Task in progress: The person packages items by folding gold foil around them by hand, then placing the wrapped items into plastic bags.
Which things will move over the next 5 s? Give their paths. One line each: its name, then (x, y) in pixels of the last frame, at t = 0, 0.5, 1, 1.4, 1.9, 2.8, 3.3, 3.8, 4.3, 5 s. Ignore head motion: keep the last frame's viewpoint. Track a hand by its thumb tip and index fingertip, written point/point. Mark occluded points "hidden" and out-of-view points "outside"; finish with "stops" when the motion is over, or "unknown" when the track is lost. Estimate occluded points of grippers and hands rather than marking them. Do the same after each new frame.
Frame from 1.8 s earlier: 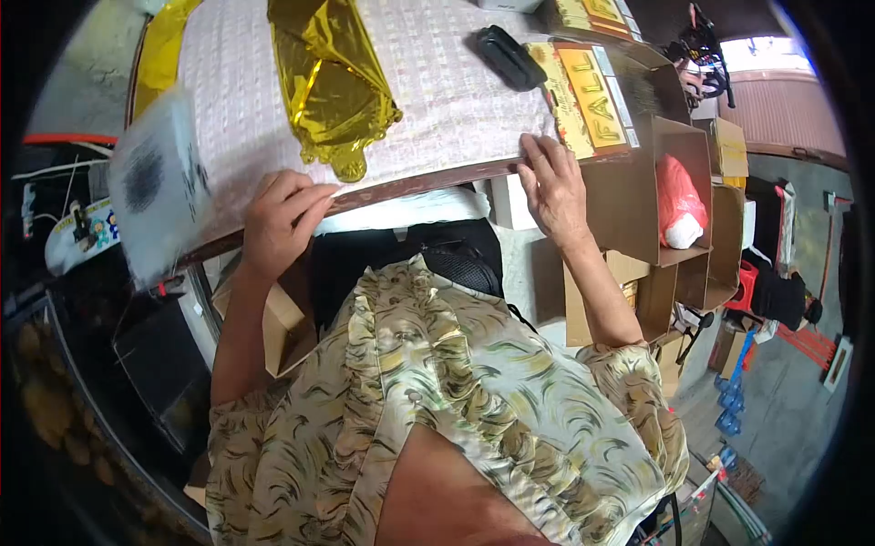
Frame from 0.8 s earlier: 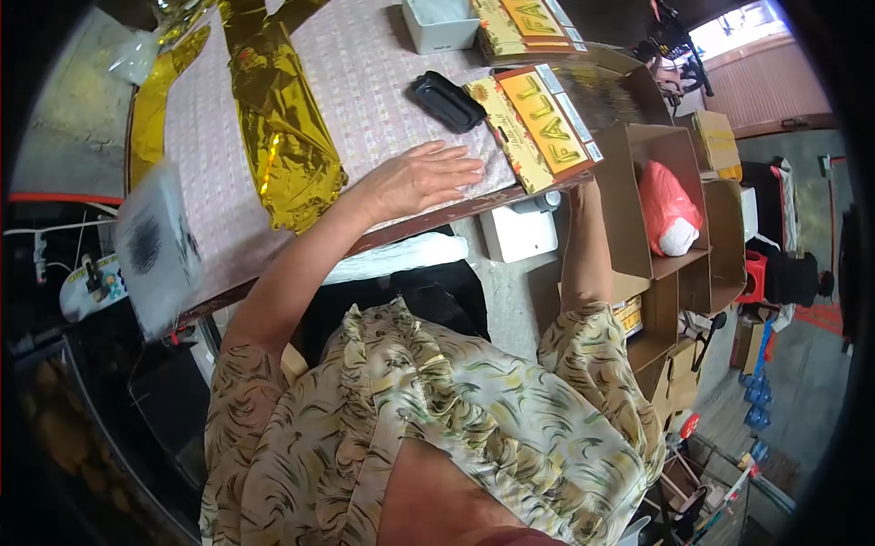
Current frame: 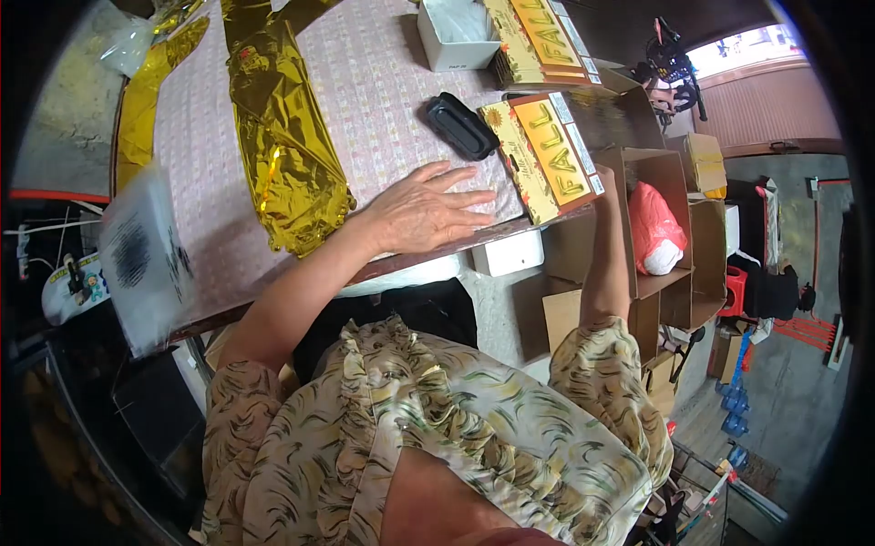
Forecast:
black stapler: (461, 126) (461, 126) (461, 126) (461, 126) (461, 126) (461, 126) (474, 96) (471, 105) stops
left hand: (470, 238)/(487, 220) (503, 83)/(496, 86) (533, 51)/(524, 57) (529, 51)/(524, 54) (529, 56)/(514, 67) (440, 198)/(454, 175) (446, 253)/(462, 224) (258, 199)/(228, 167) (235, 157)/(226, 132) (305, 59)/(302, 50)
right hand: (578, 156)/(574, 164) (590, 54)/(568, 57) (592, 57)/(571, 66) (567, 123)/(552, 125) (574, 125)/(568, 129) (533, 133)/(541, 97) (460, 121)/(488, 106) (371, 154)/(366, 113) (301, 125)/(312, 87) unknown

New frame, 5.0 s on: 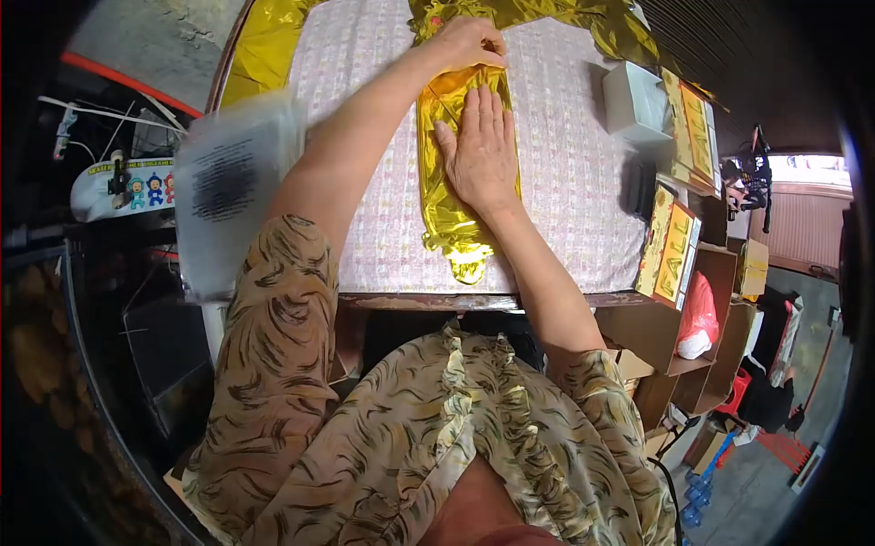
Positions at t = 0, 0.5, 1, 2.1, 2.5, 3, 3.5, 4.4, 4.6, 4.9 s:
left hand: (505, 65)/(500, 52) (498, 56)/(500, 45) (426, 50)/(430, 33) (420, 51)/(441, 46) (432, 76)/(439, 58) (423, 57)/(428, 37) (507, 75)/(498, 65) (427, 39)/(409, 31) (437, 51)/(413, 38) (435, 39)/(424, 36)

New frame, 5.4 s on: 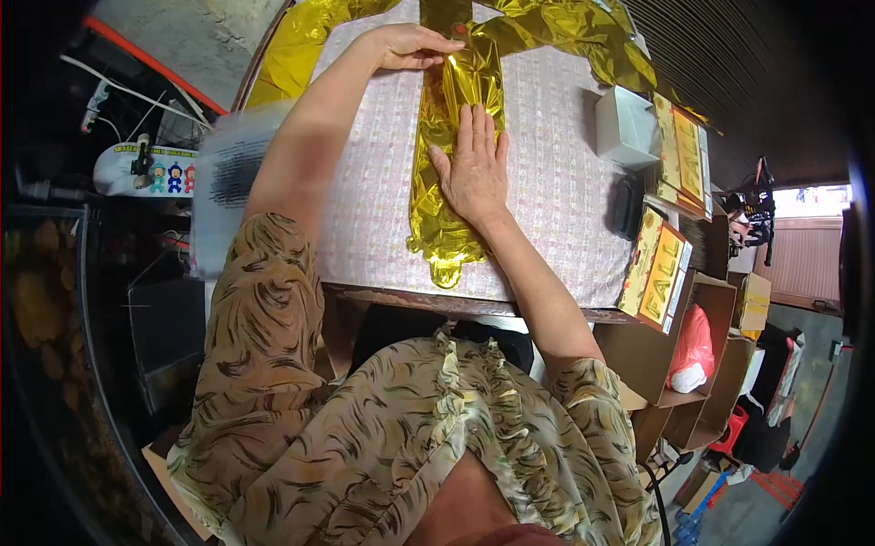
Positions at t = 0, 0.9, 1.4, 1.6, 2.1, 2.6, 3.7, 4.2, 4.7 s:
left hand: (456, 49)/(455, 51) (450, 61)/(458, 43) (448, 61)/(458, 40) (453, 54)/(454, 43) (446, 52)/(417, 51) (440, 68)/(413, 73) (459, 56)/(458, 53) (439, 50)/(447, 33) (505, 105)/(504, 99)

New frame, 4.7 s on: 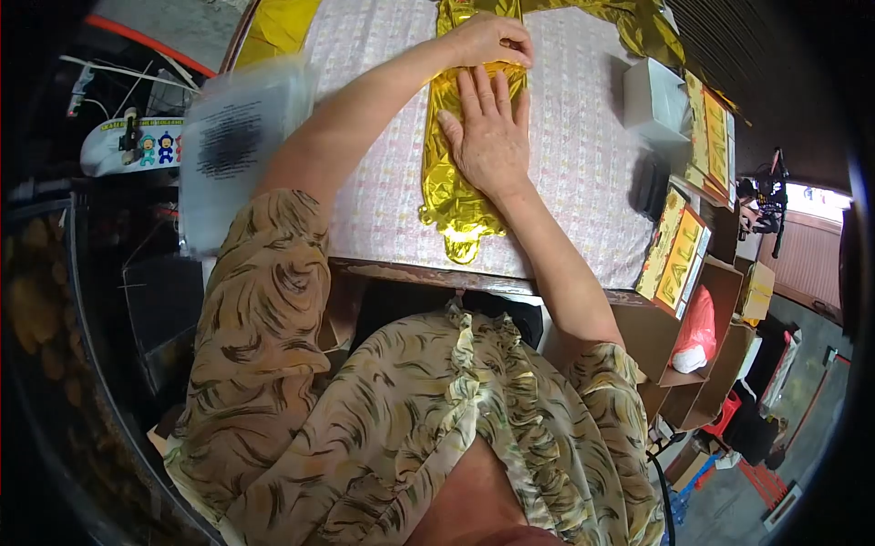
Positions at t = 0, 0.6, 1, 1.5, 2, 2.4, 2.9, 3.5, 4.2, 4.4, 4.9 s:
left hand: (529, 65)/(527, 59) (528, 66)/(525, 56) (527, 65)/(524, 56) (526, 64)/(525, 56) (526, 66)/(523, 57) (528, 66)/(525, 56) (529, 66)/(525, 57) (527, 65)/(525, 56) (434, 71)/(461, 52) (419, 109)/(469, 100) (447, 125)/(494, 87)
right hand: (444, 114)/(467, 71) (488, 185)/(462, 154) (493, 134)/(477, 104) (476, 143)/(496, 129) (495, 143)/(506, 138) (468, 141)/(478, 88) (465, 152)/(452, 111) (515, 114)/(496, 89) (507, 124)/(493, 95) (509, 123)/(493, 95) (529, 111)/(505, 82)

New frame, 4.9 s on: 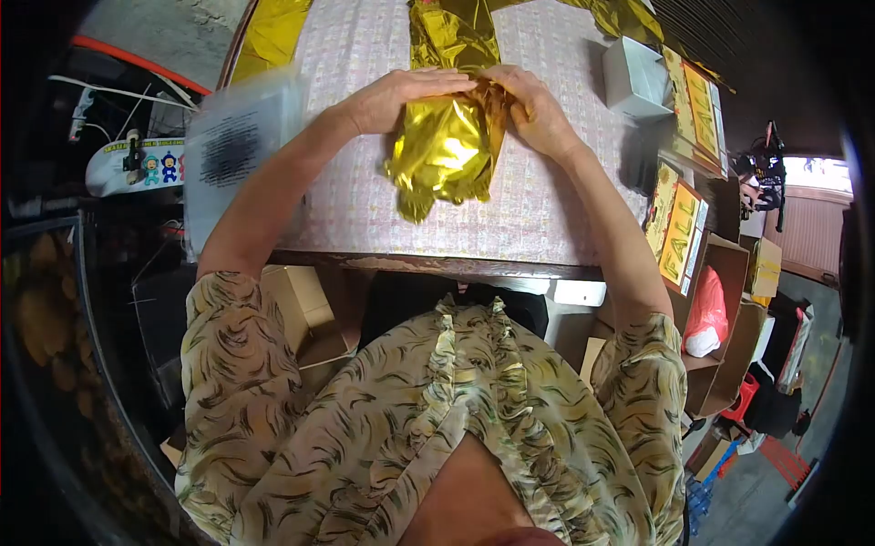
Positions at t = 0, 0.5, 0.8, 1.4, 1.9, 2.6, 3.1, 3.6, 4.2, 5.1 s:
gold foil balloon: (448, 112) (459, 39) (455, 43) (450, 48) (447, 43) (446, 46) stops
left hand: (433, 119)/(473, 79) (443, 39)/(447, 50) (437, 41)/(442, 58) (415, 82)/(407, 77) (411, 86)/(399, 88) (412, 88)/(397, 93) (413, 88)/(401, 94) (416, 89)/(404, 95) (412, 75)/(393, 82) (436, 67)/(422, 33)
right hand: (509, 99)/(483, 73) (493, 84)/(491, 76) (492, 85)/(500, 84) (489, 87)/(500, 88) (490, 78)/(500, 89) (487, 33)/(503, 35) (485, 31)/(486, 38) (437, 49)/(463, 15) (434, 54)/(465, 23) (434, 61)/(452, 24)

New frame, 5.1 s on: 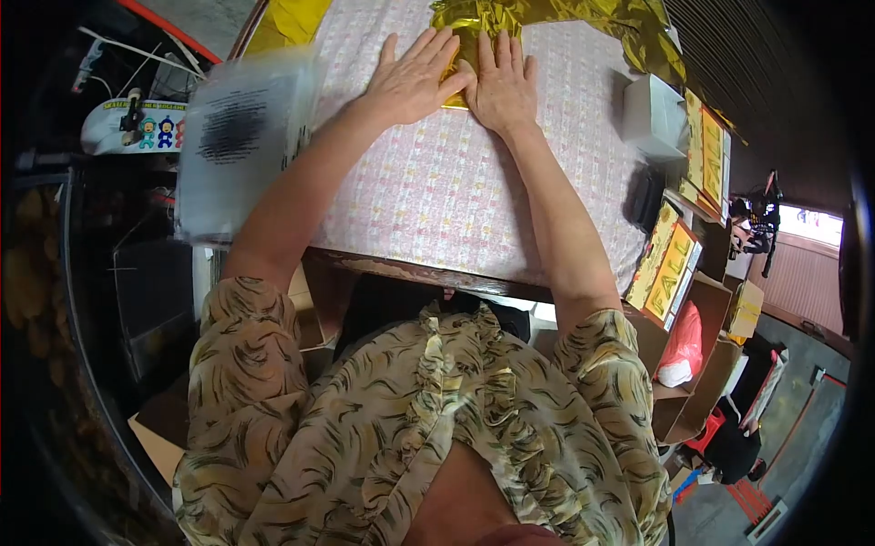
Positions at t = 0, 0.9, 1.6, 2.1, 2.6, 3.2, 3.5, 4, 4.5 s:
gold foil balloon: (472, 57) (471, 59) (471, 60) (476, 63) (475, 62) (477, 63) (478, 58) (493, 31) (476, 187)
left hand: (462, 74)/(453, 36) (513, 15)/(525, 17) (511, 29)/(525, 35) (514, 54)/(524, 39) (516, 43)/(528, 38) (516, 27)/(534, 12) (515, 21)/(533, 6) outside (442, 140)/(460, 78)
right hand: (459, 66)/(484, 32) (455, 64)/(487, 32) (438, 91)/(451, 43) (432, 139)/(420, 92) (495, 91)/(489, 87) (516, 46)/(526, 53) (508, 34)/(517, 35) (529, 25)/(535, 33) (540, 190)/(536, 173)

